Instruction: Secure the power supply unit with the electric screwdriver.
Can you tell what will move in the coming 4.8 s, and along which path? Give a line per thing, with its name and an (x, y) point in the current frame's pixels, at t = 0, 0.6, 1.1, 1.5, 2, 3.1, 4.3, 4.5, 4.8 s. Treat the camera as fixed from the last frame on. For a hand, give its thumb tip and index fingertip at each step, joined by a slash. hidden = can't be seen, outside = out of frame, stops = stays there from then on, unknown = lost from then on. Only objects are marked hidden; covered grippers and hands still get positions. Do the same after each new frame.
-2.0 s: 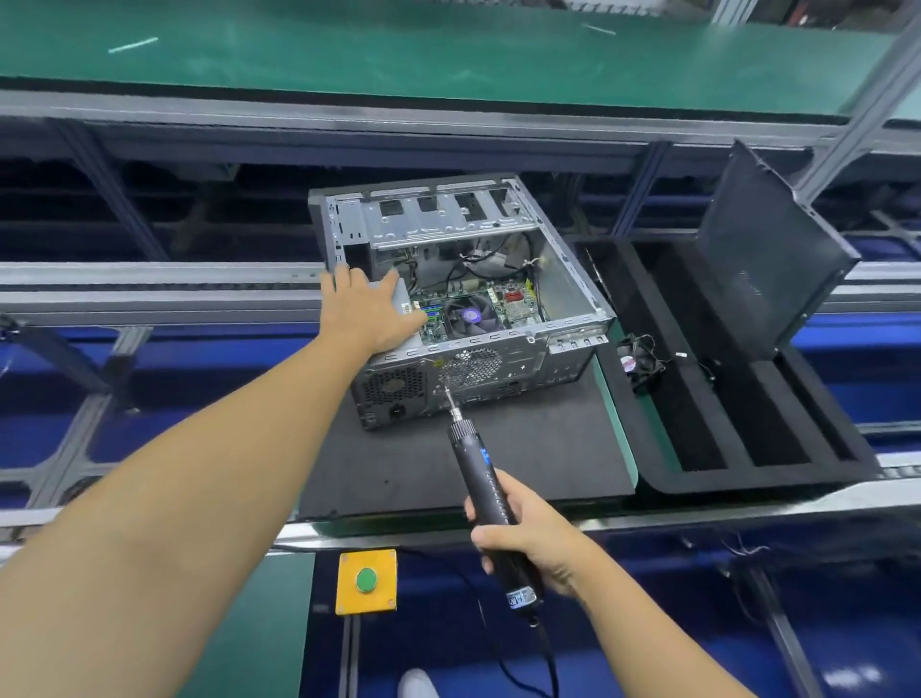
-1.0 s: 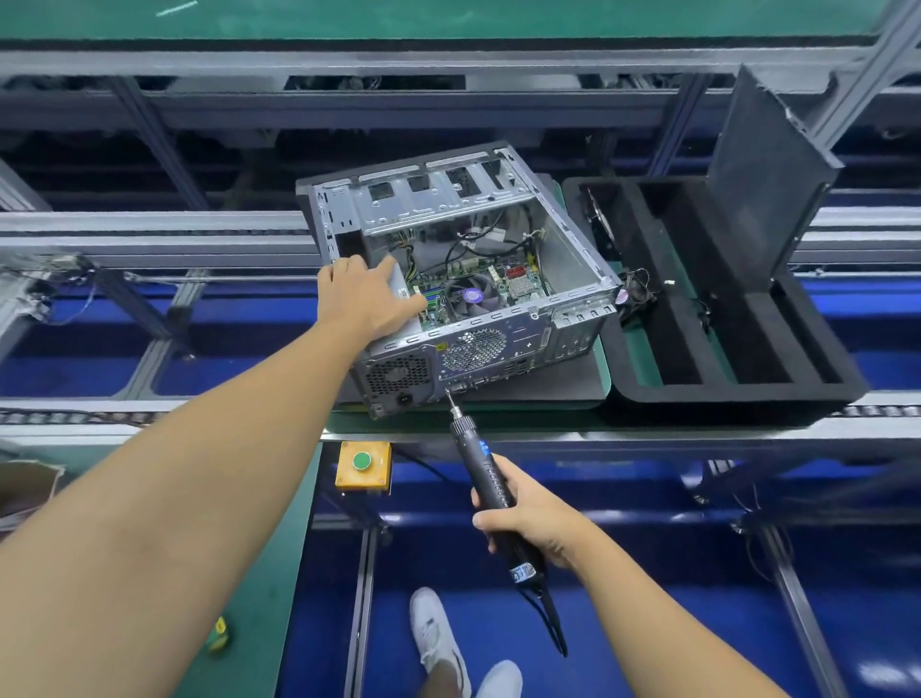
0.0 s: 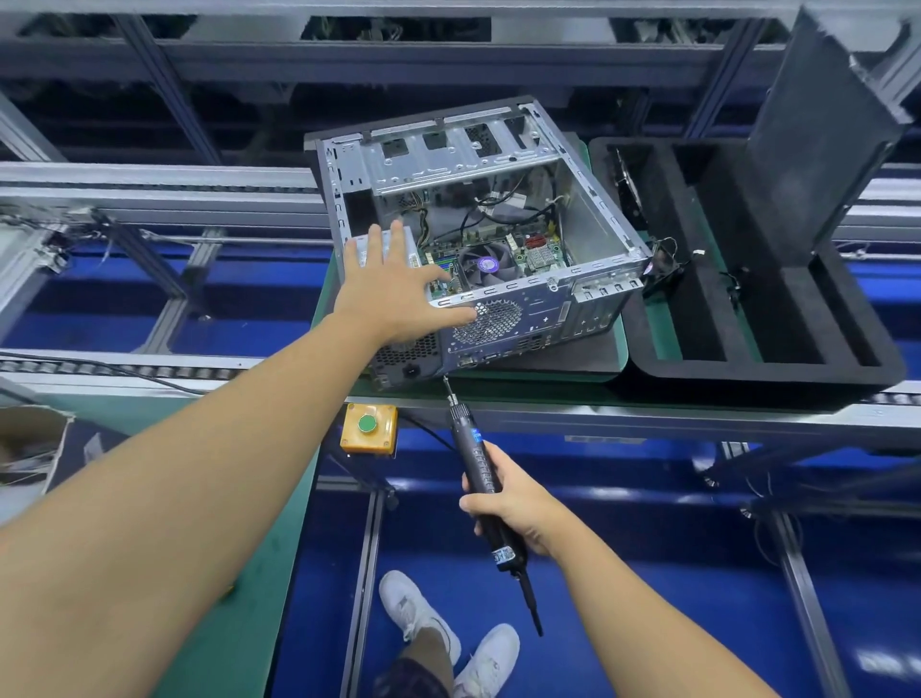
black electric screwdriver: (484, 479) (481, 478) (478, 473) (476, 474) (476, 474) (628, 442) (742, 319) stops
left hand: (476, 310)/(448, 275) (479, 311)/(448, 275) (478, 310)/(445, 283) (478, 309)/(438, 295) (478, 310)/(439, 294) (637, 262)/(623, 272) (638, 323)/(639, 330) (642, 333)/(639, 341) (642, 342)/(638, 349)
right hand: (459, 507)/(461, 448) (458, 503)/(460, 443) (456, 497)/(454, 453) (451, 496)/(453, 450) (451, 496)/(453, 439) (596, 461)/(602, 418) (725, 331)/(726, 313) stops

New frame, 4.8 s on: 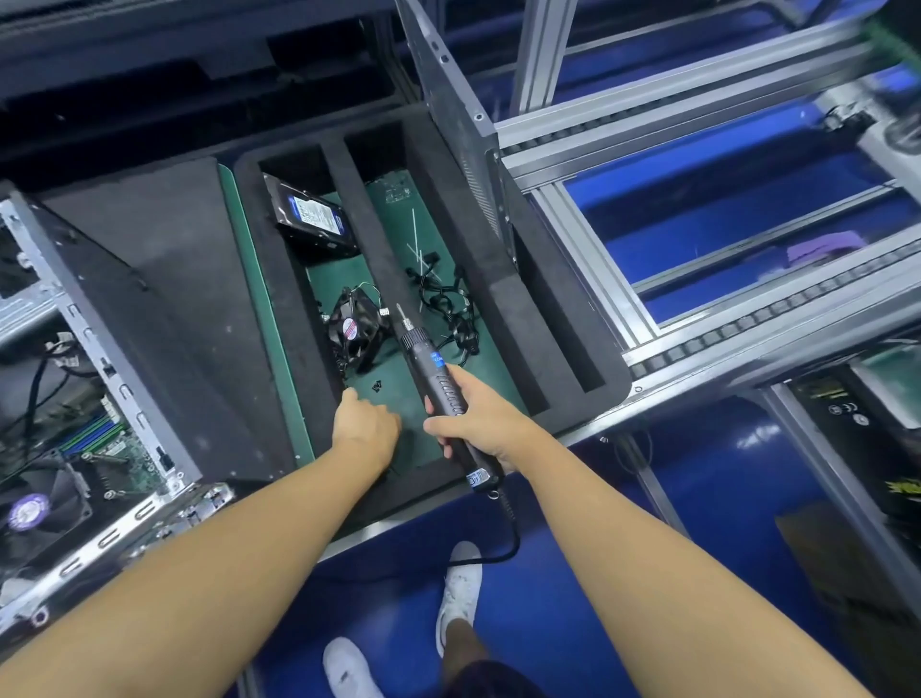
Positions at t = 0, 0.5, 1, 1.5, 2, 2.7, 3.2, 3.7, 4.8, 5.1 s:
black electric screwdriver: (446, 403) (445, 403) (396, 390) outside outside outside outside outside outside outside
left hand: (373, 429)/(378, 432) (385, 418)/(387, 416) (313, 293)/(319, 288) outside outside outside outside outside outside outside
right hand: (425, 426)/(425, 395) (424, 426)/(422, 392) (360, 424)/(363, 366) outside outside outside outside outside outside outside

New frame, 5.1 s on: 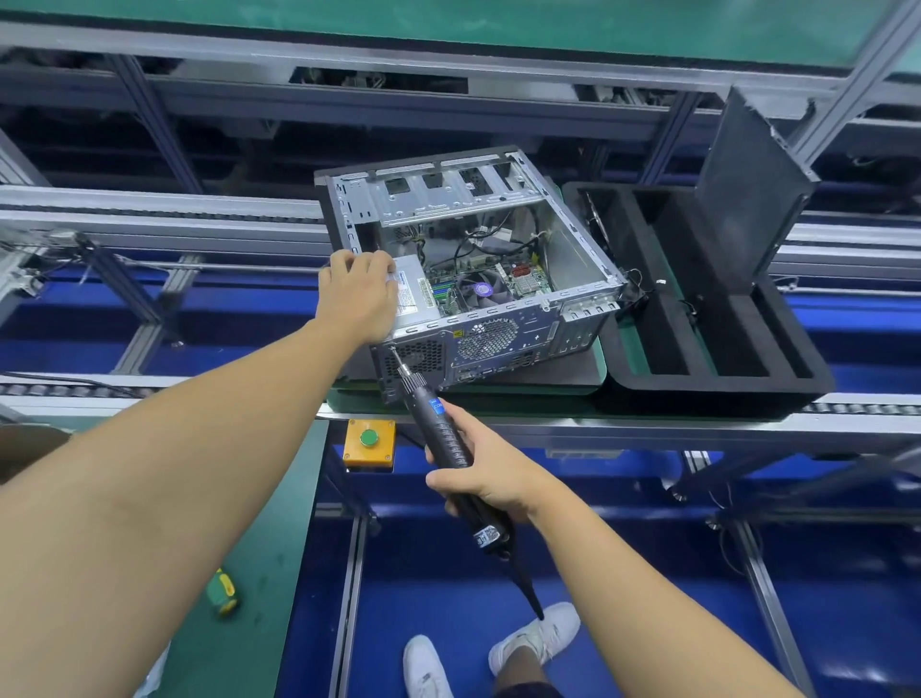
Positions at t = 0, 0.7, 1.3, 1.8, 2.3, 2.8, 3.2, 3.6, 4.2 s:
black electric screwdriver: (450, 455) (437, 458) (435, 455) (446, 468) (546, 433) (697, 339) (727, 292) (702, 313) (694, 334)
left hand: (390, 278)/(389, 270) (383, 276)/(384, 271) (379, 278)/(385, 271) (379, 279)/(387, 272) (422, 269)/(419, 264) (718, 262)/(693, 293) (749, 247)/(727, 254) (657, 278)/(653, 292) (617, 360)/(618, 361)
right hand: (425, 480)/(422, 402) (408, 482)/(403, 420) (404, 479)/(400, 417) (425, 488)/(408, 457) (516, 424)/(502, 391) (686, 316)/(660, 312) (711, 281)/(706, 288) (686, 317)/(687, 315) (678, 338)/(682, 333)

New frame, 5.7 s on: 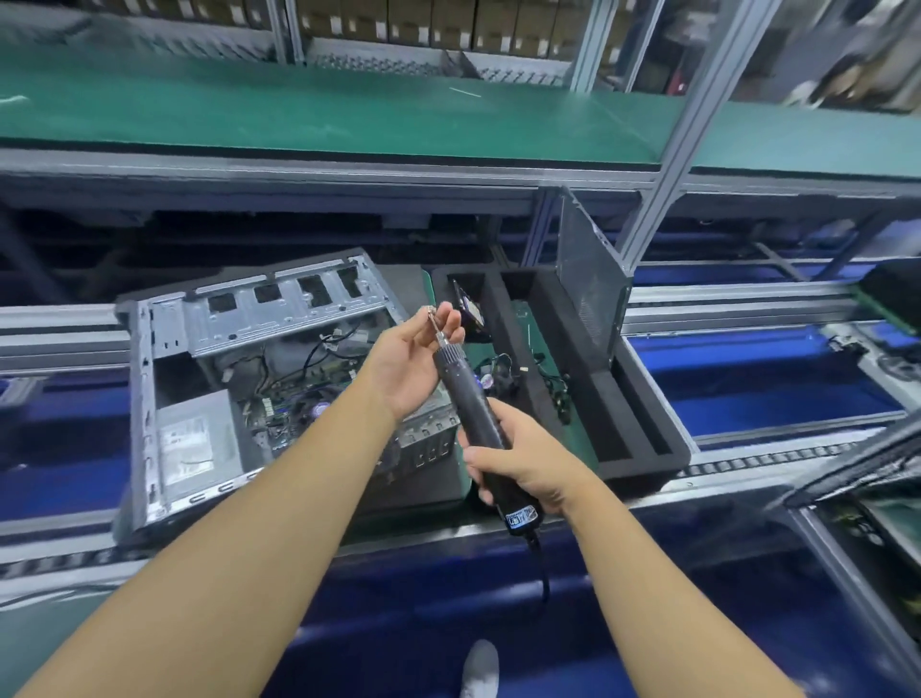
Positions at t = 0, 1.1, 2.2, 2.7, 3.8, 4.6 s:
black electric screwdriver: (481, 429) (325, 588) (250, 696) (242, 690) (239, 689) (317, 641)
open computer case: (288, 396) (288, 396) (288, 396) (288, 396) (288, 396) (305, 382)
left hand: (433, 313)/(453, 314) (264, 451)/(278, 453) (212, 434)/(217, 404) (209, 434)/(215, 402) (207, 436)/(216, 405) (231, 489)/(251, 428)
right hand: (456, 456)/(460, 433) (284, 634)/(303, 588) outside/(227, 685) outside/(222, 680) outside/(219, 683) (285, 667)/(305, 643)

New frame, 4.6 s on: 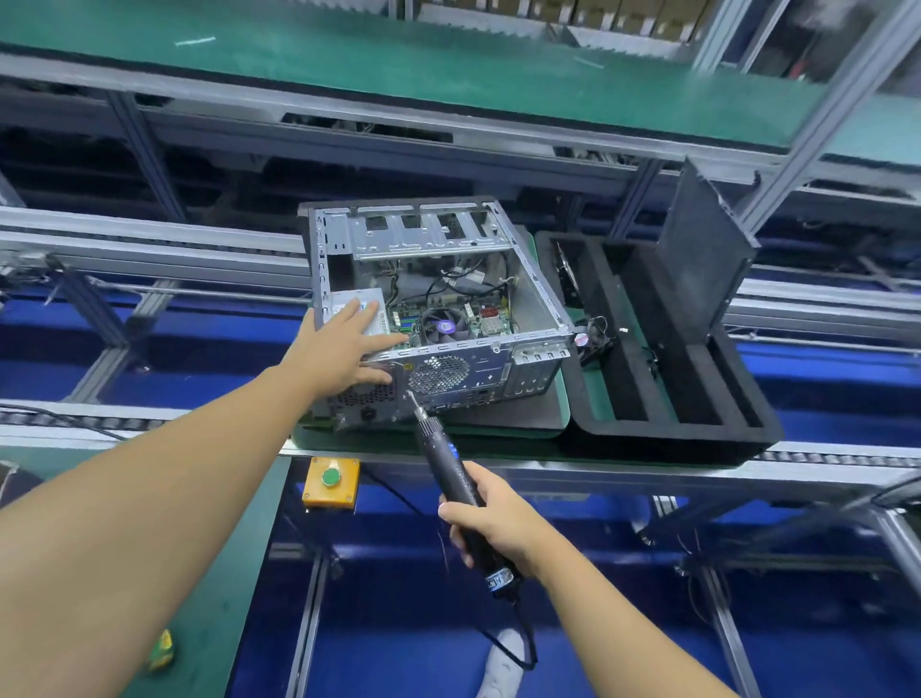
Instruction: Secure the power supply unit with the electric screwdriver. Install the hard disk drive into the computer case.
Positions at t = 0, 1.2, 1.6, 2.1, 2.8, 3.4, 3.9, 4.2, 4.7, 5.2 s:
black electric screwdriver: (463, 499) (510, 295) (510, 294) (331, 309) (199, 515) (193, 531) hidden hidden hidden hidden
open computer case: (435, 309) (419, 264) stops
left hand: (393, 375)/(403, 333) (450, 310)/(448, 316) (457, 308)/(469, 308) (282, 263)/(317, 280) (177, 507)/(188, 491) (173, 458)/(179, 458) (358, 256)/(372, 255) (505, 235)/(519, 239) (573, 260)/(585, 258) (565, 260)/(563, 261)
right hand: (439, 512)/(452, 500) (494, 293)/(496, 281) (492, 291)/(491, 280) (317, 300)/(313, 299) (176, 517)/(192, 499) (187, 477)/(202, 464) (377, 274)/(366, 262) (525, 251)/(523, 241) (607, 255)/(605, 247) (582, 273)/(580, 271)

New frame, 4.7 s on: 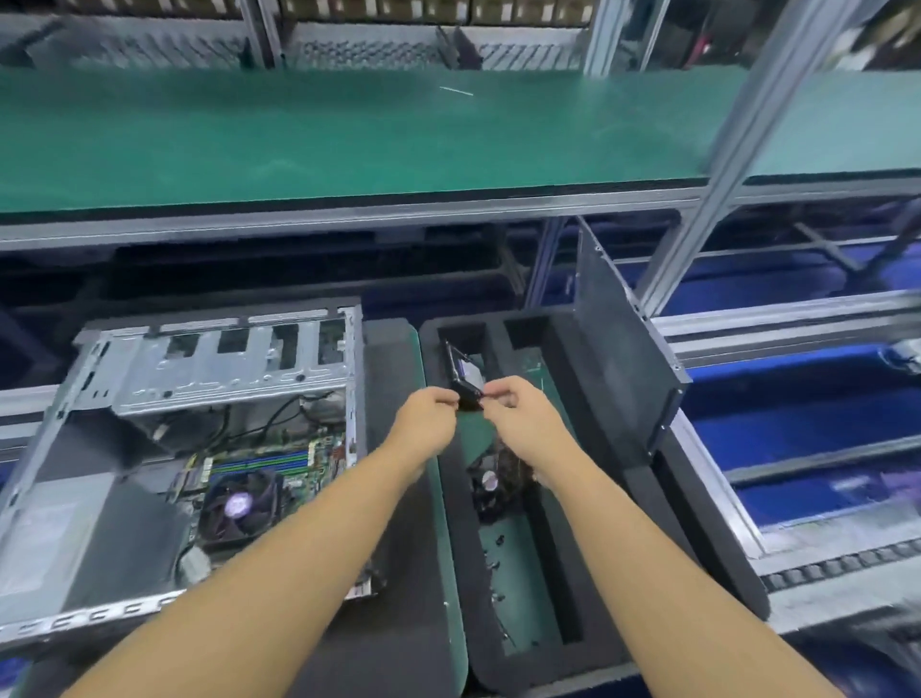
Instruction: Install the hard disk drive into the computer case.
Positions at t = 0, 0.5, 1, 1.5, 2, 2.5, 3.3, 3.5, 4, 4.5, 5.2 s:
hard disk drive: (465, 371) (467, 371) (468, 372) (463, 324) (351, 315) (308, 390) (307, 453) (310, 447) (328, 437) (331, 434) (329, 407)
left hand: (445, 408)/(463, 399) (455, 370)/(452, 371) (464, 369)/(459, 361) (437, 318)/(421, 303) (293, 379)/(313, 315) (253, 387)/(255, 378) (267, 440)/(278, 445) (269, 429)/(284, 434) (281, 420)/(278, 413) (285, 411)/(293, 414) (291, 435)/(285, 412)
right hand: (486, 405)/(481, 393) (476, 392)/(477, 380) (484, 388)/(485, 376) (500, 338)/(496, 343) (329, 343)/(320, 320) (273, 433)/(279, 411) (270, 483)/(271, 462) (281, 476)/(291, 448) (308, 477)/(335, 455) (314, 464)/(331, 448) (311, 435)/(348, 419)

